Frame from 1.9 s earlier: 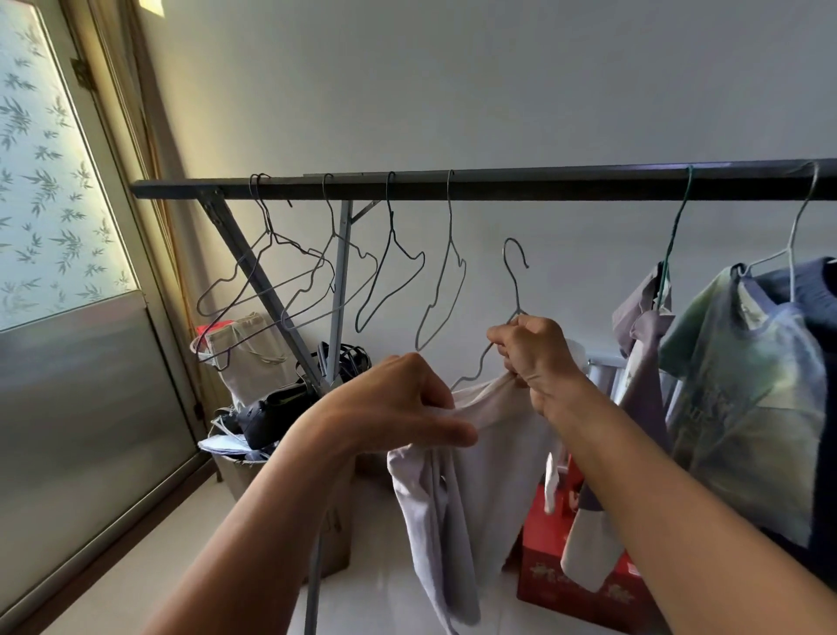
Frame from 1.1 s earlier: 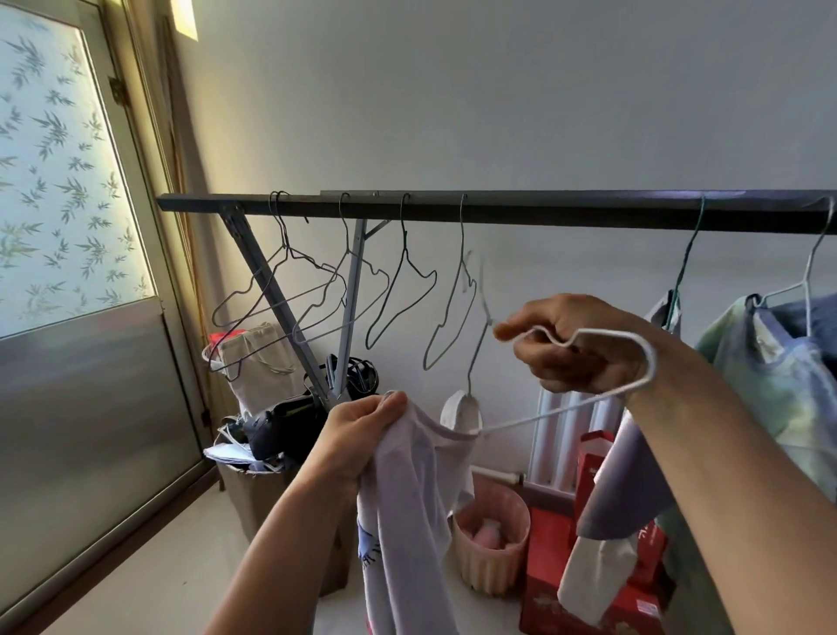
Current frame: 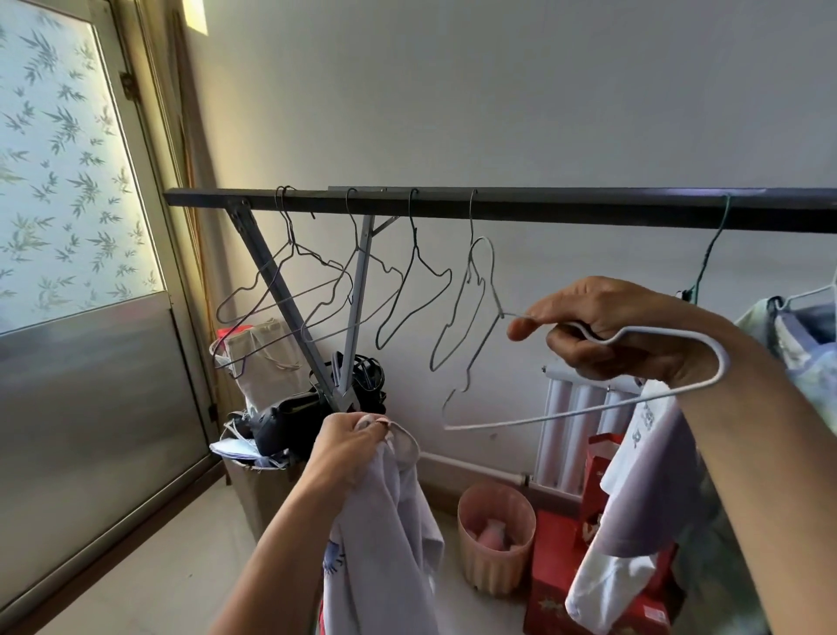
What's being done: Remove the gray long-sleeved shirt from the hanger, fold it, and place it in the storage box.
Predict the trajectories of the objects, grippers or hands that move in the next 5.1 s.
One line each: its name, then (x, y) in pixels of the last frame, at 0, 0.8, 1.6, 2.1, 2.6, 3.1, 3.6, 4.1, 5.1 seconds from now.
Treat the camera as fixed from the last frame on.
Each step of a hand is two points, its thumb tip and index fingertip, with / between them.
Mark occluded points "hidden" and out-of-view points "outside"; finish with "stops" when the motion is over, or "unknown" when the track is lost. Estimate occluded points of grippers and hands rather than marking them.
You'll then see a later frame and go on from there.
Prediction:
gray long-sleeved shirt: (382, 543) (396, 498) (347, 543) (400, 525) (328, 513) (342, 553) (341, 570) (358, 599) (349, 576)
white wire hanger: (543, 367) (527, 300) (510, 303) stops
left hand: (389, 423)/(394, 424) (380, 395)/(387, 350) (342, 381)/(346, 350) (282, 443)/(265, 459) (238, 433)/(227, 438) (222, 400)/(238, 427) (313, 407)/(322, 428) (317, 401)/(355, 422) (311, 438)/(286, 450)
right hand: (537, 312)/(515, 340) (524, 270)/(523, 296) (364, 361)/(371, 361) (402, 340)/(406, 346) (424, 371)/(423, 375) (406, 382)/(415, 398) (361, 403)/(366, 432) (328, 409)/(339, 429) (371, 406)/(369, 421)

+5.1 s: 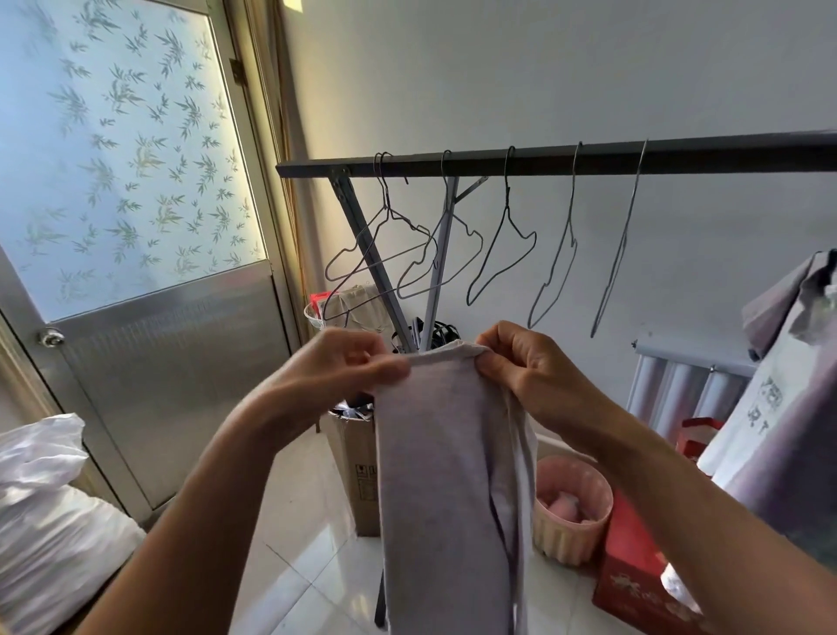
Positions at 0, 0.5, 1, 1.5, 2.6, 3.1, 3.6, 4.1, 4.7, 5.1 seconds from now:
gray long-sleeved shirt: (451, 491) (436, 474) (416, 458) (419, 429) (420, 436) (435, 461) (421, 457) (448, 466) (429, 398) (403, 425)
left hand: (419, 372)/(394, 384) (466, 351)/(455, 351) (455, 314)/(448, 324) (431, 303)/(432, 308) (389, 244)/(403, 253) (422, 393)/(427, 392) (397, 350)/(405, 356) (418, 394)/(419, 405) (402, 401)/(427, 428) (378, 404)/(396, 409)
right hand: (470, 350)/(469, 362) (457, 343)/(455, 345) (459, 393)/(457, 394) (493, 314)/(507, 347) (434, 357)/(423, 349) (444, 335)/(461, 292) (433, 391)/(437, 363) (446, 357)/(445, 368) (429, 362)/(428, 352) (424, 386)/(410, 392)

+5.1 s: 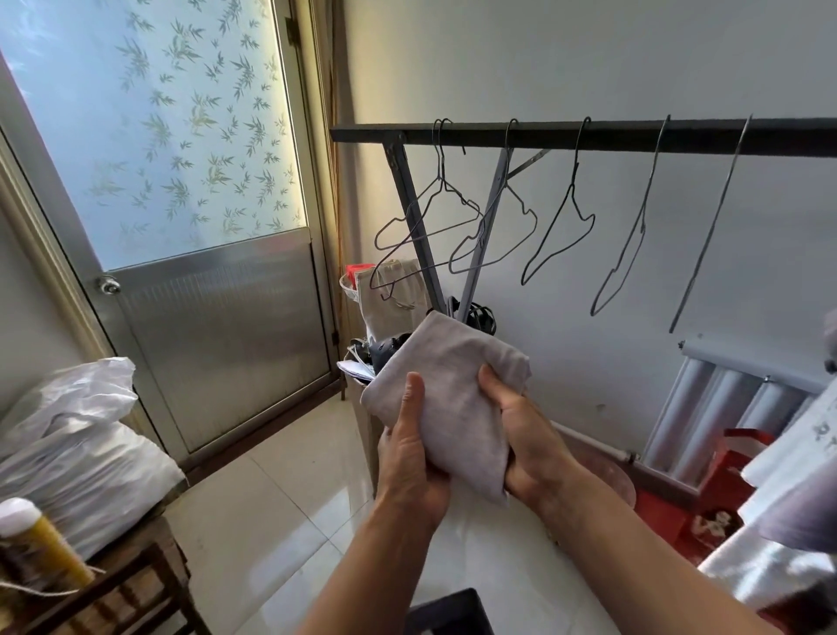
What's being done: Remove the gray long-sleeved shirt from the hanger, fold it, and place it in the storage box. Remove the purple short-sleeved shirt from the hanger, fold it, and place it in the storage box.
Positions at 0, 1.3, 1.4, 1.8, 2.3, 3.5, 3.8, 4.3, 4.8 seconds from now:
gray long-sleeved shirt: (451, 399) (352, 465) (358, 479) (389, 580) outside outside outside outside hidden
left hand: (429, 376)/(439, 383) (350, 461)/(342, 472) (352, 475)/(345, 486) (368, 601)/(368, 585) outside (373, 554)/(378, 550) (400, 495)/(409, 490) (501, 449)/(518, 445) (711, 431)/(732, 432)
right hand: (475, 363)/(457, 367) (364, 464)/(365, 462) (370, 486)/(373, 479) (408, 581)/(403, 577) outside (421, 557)/(412, 552) (462, 506)/(452, 500) (571, 474)/(557, 460) (818, 434)/(793, 411)

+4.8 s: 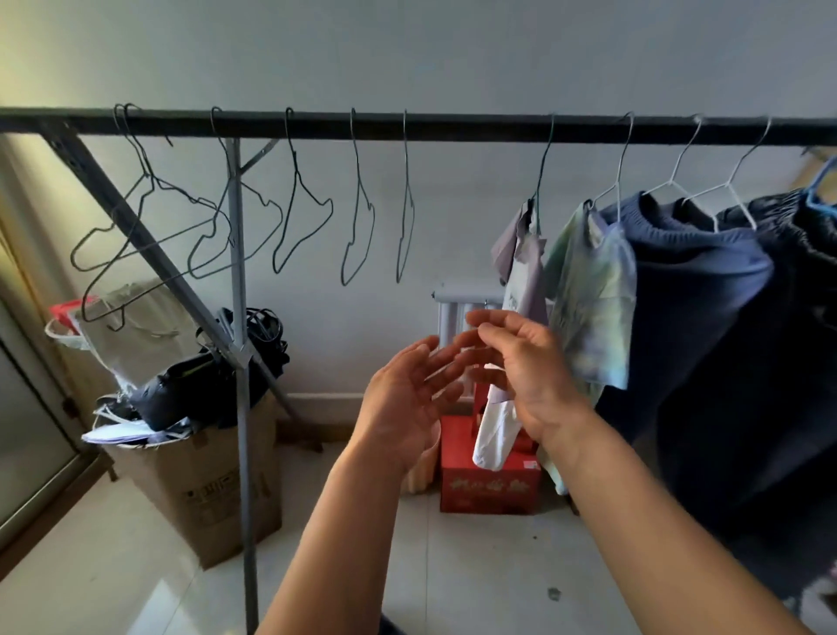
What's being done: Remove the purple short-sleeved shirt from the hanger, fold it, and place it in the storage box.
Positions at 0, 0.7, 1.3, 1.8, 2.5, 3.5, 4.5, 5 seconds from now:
purple and white short-sleeved shirt: (519, 295) (516, 335) (491, 359) (456, 415) (421, 440) (417, 427) (386, 428) (342, 454)
green wire hanger: (536, 207) (538, 201) (495, 199) (494, 257) (517, 183) (505, 214) stops
left hand: (435, 345)/(447, 341) (472, 285)/(489, 282) (491, 257)/(496, 249) (498, 352)/(484, 359) (426, 324)/(437, 333) (405, 303)/(414, 288) (326, 424)/(337, 413) (267, 346)/(267, 349)
right hand: (484, 323)/(469, 314) (535, 227)/(526, 230) (481, 223)/(485, 234) (477, 266)/(492, 272) (508, 179)/(512, 180) (403, 265)/(409, 276) (392, 265)/(393, 287) (422, 289)/(420, 305)

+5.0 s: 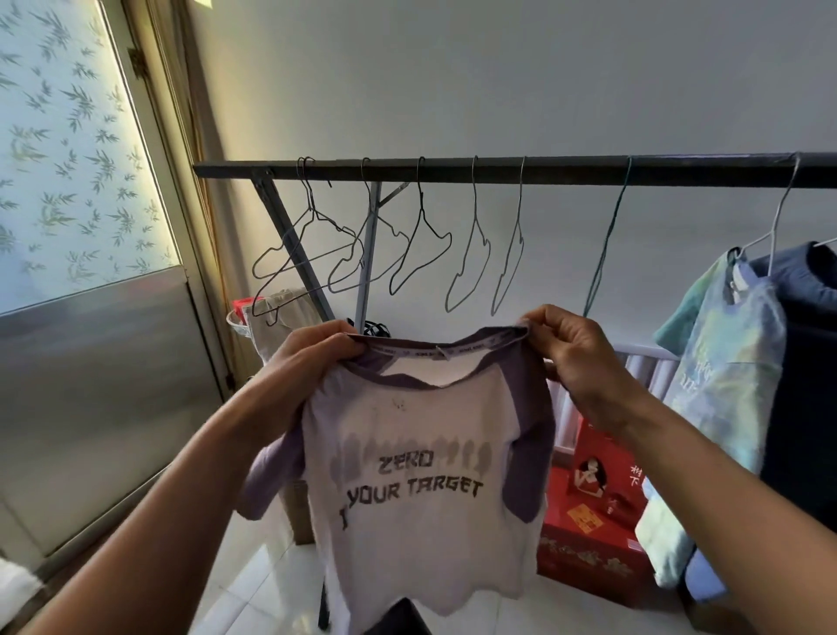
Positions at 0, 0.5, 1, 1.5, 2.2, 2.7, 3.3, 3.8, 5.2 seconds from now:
purple and white short-sleeved shirt: (421, 465) (417, 477) (407, 459) (404, 472) (439, 491) (462, 517) (426, 470) (381, 457) (454, 484)
left hand: (372, 354)/(372, 357) (343, 355)/(355, 361) (312, 318)/(320, 332) (319, 332)/(329, 348) (402, 356)/(398, 378) (412, 336)/(461, 377) (443, 342)/(409, 358) (380, 296)/(355, 338) (423, 398)/(417, 378)
right hand: (517, 324)/(512, 339) (507, 328)/(494, 335) (494, 348)/(492, 356) (494, 376)/(483, 356) (447, 348)/(458, 376) (418, 361)/(435, 379) (456, 368)/(443, 347) (489, 382)/(482, 395) (454, 387)/(444, 384)

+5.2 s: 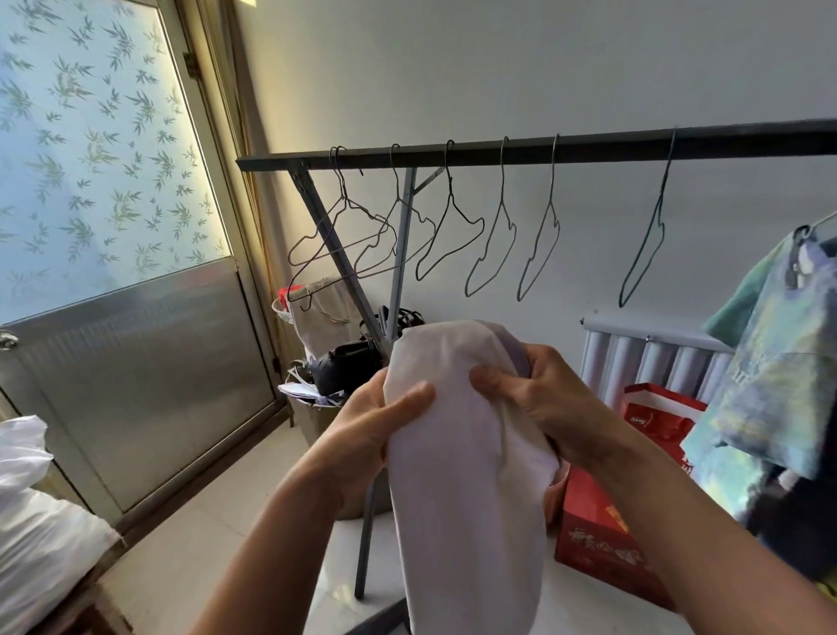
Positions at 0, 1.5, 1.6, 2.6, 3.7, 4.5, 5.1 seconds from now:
purple and white short-sleeved shirt: (468, 465) (472, 451) (464, 434) (460, 422) (336, 474) (304, 495) (332, 565)
left hand: (437, 380)/(436, 361) (440, 412)/(442, 424) (429, 400)/(437, 409) (411, 416)/(411, 376) (286, 426)/(302, 430) (277, 489)/(288, 494) (296, 548)/(309, 559)
right hand: (470, 370)/(462, 367) (515, 319)/(481, 347) (552, 319)/(475, 352) (493, 385)/(470, 379) (396, 391)/(357, 458) (329, 482)/(349, 463) (346, 561)/(342, 552)

